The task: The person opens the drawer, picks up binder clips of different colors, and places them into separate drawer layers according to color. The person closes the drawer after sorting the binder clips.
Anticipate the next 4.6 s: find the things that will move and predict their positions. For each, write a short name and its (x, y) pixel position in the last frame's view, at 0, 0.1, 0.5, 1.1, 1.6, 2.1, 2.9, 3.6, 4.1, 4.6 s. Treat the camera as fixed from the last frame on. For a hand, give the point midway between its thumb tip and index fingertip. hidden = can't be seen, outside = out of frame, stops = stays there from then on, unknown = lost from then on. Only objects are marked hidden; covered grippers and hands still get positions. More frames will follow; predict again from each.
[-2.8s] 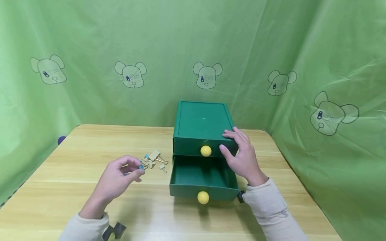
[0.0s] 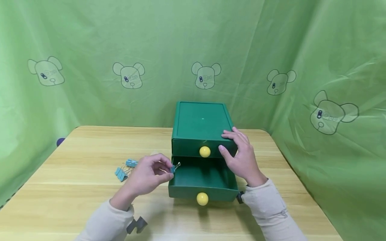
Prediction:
small blue binder clip: (173, 169) (174, 169) (179, 168) (182, 168) (191, 185) stops
left hand: (182, 172) (183, 172) (187, 170) (191, 170) (193, 169) (188, 168) (176, 165) (160, 163) (152, 161) (143, 161)

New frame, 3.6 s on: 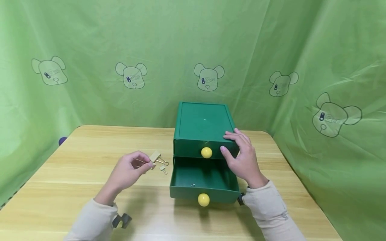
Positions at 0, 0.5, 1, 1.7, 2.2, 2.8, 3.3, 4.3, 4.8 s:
left hand: (162, 163) (153, 161) (145, 161) (137, 167) (137, 170) stops

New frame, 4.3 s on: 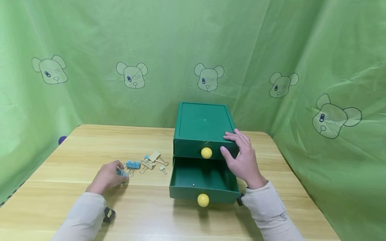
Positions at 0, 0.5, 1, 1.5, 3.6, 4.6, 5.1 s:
pair of large blue binder clips: (128, 169) (129, 168) (128, 166) (128, 166) (127, 170) (124, 175) (121, 176)
left hand: (136, 174) (136, 172) (136, 170) (136, 166) (135, 167) (130, 175) (133, 170)

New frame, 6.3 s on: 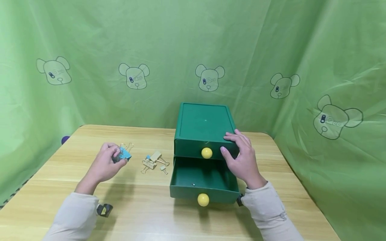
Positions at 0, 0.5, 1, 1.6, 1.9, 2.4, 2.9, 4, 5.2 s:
pair of large blue binder clips: (122, 154) (124, 155) (130, 154) (137, 154) (144, 154) (158, 157) (170, 159) (189, 169) (191, 173)
left hand: (132, 159) (135, 156) (139, 156) (147, 156) (154, 157) (166, 160) (177, 162) (202, 171) (206, 175)

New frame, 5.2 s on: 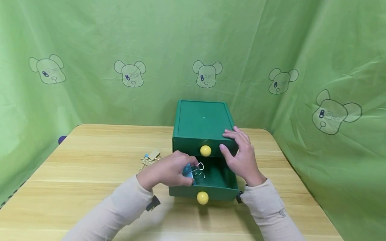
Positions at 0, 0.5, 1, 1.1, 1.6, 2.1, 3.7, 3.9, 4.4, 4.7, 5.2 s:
pair of large blue binder clips: (190, 171) (188, 171) (185, 170) (185, 170) (186, 171) (182, 176) stops
left hand: (205, 173) (201, 172) (198, 171) (198, 171) (201, 171) (197, 166) (167, 151) (163, 150) (157, 150) (156, 151) (159, 153)

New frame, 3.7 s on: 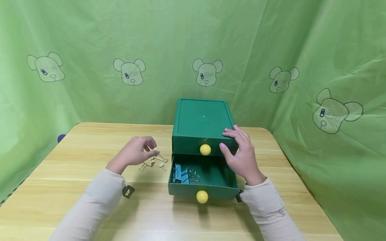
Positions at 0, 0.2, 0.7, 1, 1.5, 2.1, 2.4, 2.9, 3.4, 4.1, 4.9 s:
small blue binder clip: (146, 154) (146, 154) (146, 154) (146, 154) hidden hidden hidden hidden hidden hidden (152, 141)
left hand: (167, 150) (163, 149) (157, 149) (156, 150) (158, 152) (158, 156) (157, 154) (156, 150) (158, 145) (162, 141) (165, 140)

